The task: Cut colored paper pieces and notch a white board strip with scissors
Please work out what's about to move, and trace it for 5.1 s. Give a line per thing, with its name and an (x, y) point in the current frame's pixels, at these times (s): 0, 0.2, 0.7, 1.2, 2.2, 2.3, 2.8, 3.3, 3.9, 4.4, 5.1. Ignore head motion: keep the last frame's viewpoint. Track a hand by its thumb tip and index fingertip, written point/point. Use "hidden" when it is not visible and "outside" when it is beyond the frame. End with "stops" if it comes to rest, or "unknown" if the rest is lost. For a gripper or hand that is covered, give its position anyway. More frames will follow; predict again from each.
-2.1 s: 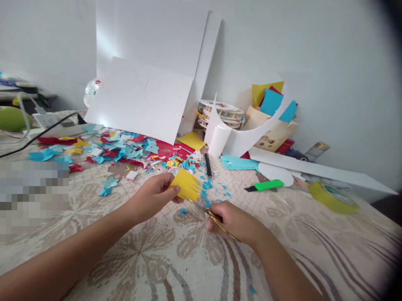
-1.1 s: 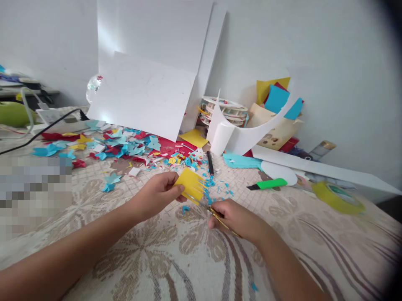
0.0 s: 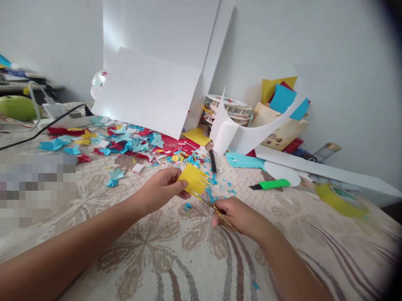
fringed yellow paper piece: (194, 180) (193, 179) (185, 173) (189, 176) stops
left hand: (190, 183)/(187, 186) (189, 180)/(187, 183) (182, 174)/(185, 172) (186, 178)/(186, 179) (187, 179)/(188, 179) (187, 179)/(188, 178) (187, 180)/(186, 180) (187, 180)/(184, 182) stops
right hand: (208, 219)/(219, 227) (208, 218)/(218, 225) (209, 222)/(226, 221) stops

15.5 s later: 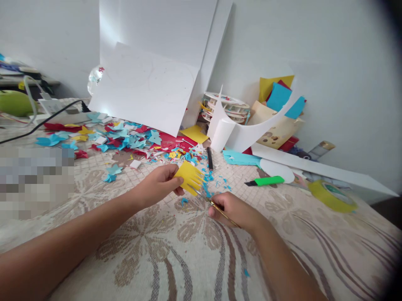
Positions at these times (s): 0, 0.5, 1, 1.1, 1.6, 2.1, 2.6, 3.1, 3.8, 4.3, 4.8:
fringed yellow paper piece: (189, 177) (189, 178) (190, 179) (190, 179) (189, 178) (183, 170) (181, 166) (185, 173) stops
left hand: (184, 180)/(183, 182) (185, 180)/(184, 182) (185, 181)/(184, 184) (185, 180)/(184, 183) (186, 180)/(185, 183) (180, 172)/(178, 175) (179, 168)/(180, 168) (182, 174)/(184, 175) (184, 176)/(181, 180) stops

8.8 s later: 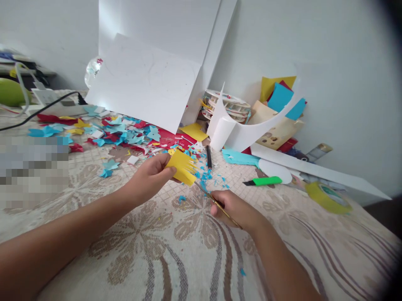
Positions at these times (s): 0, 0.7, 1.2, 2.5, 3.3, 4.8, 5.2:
fringed yellow paper piece: (182, 166) (184, 171) (185, 172) (187, 174) (187, 175) (187, 176) (181, 170)
left hand: (179, 169)/(176, 170) (182, 172)/(179, 175) (183, 173)/(176, 176) (183, 176)/(183, 179) (183, 177)/(179, 180) (184, 179)/(182, 182) (175, 171)/(175, 172)

